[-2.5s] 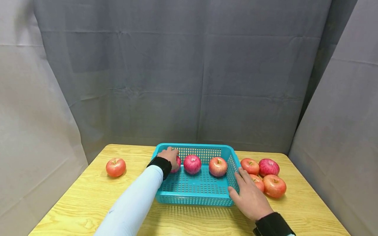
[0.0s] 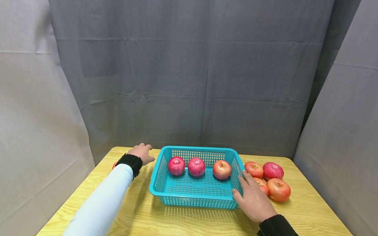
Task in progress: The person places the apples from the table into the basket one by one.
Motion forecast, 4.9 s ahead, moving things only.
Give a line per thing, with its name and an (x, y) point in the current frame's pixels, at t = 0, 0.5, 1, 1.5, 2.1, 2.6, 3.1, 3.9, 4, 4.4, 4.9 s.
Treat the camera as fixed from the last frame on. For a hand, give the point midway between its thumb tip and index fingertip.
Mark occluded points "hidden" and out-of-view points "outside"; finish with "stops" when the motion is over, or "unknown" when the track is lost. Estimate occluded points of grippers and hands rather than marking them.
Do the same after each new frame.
red-yellow apple: (123, 169) (123, 169) (123, 169) (125, 169) (126, 169) (130, 168) (140, 161) (162, 153) (166, 154) (178, 158) (187, 169)
left hand: (159, 153) (145, 157) (138, 162) (138, 164) (136, 165) (141, 163) (150, 156) (172, 152) (176, 152) (189, 158) (198, 168)

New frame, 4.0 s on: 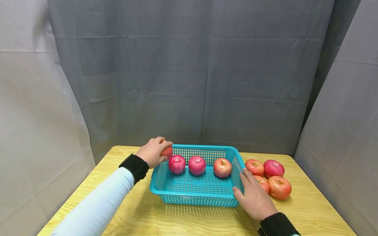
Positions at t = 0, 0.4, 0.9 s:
red-yellow apple: (166, 153) (179, 156) (188, 168)
left hand: (176, 151) (189, 157) (198, 167)

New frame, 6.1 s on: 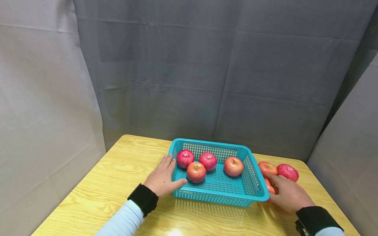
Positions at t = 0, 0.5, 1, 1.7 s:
red-yellow apple: (270, 187) (277, 179) (260, 162) (232, 163)
right hand: (265, 183) (276, 174) (261, 157) (233, 160)

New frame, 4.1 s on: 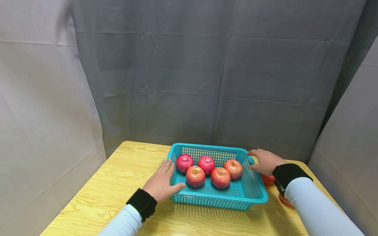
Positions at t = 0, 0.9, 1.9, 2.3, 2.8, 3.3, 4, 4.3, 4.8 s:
red-yellow apple: (268, 178) (268, 178) (263, 173) (263, 173) (265, 169) (270, 162) (248, 173) (243, 181) (240, 185)
right hand: (252, 160) (267, 169) (261, 172) (263, 174) (266, 166) (269, 160) (246, 169) (242, 177) (238, 181)

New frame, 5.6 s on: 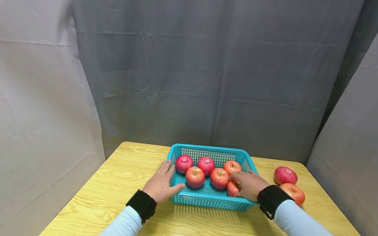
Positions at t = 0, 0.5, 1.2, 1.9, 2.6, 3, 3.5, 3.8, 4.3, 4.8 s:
red-yellow apple: (292, 195) (292, 195) (292, 195) (292, 195) (292, 195) (288, 196) (284, 193) (278, 185) (270, 175) (250, 171)
right hand: (235, 186) (234, 186) (238, 183) (262, 175) (285, 187) (284, 189) (281, 187) (276, 179) (267, 170) (248, 169)

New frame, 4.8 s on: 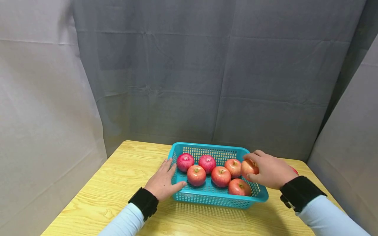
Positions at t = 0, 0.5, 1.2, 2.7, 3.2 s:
red-yellow apple: (250, 169) (225, 173) (211, 181) (209, 187) (212, 187)
right hand: (249, 167) (224, 171) (211, 178) (210, 185) (213, 182)

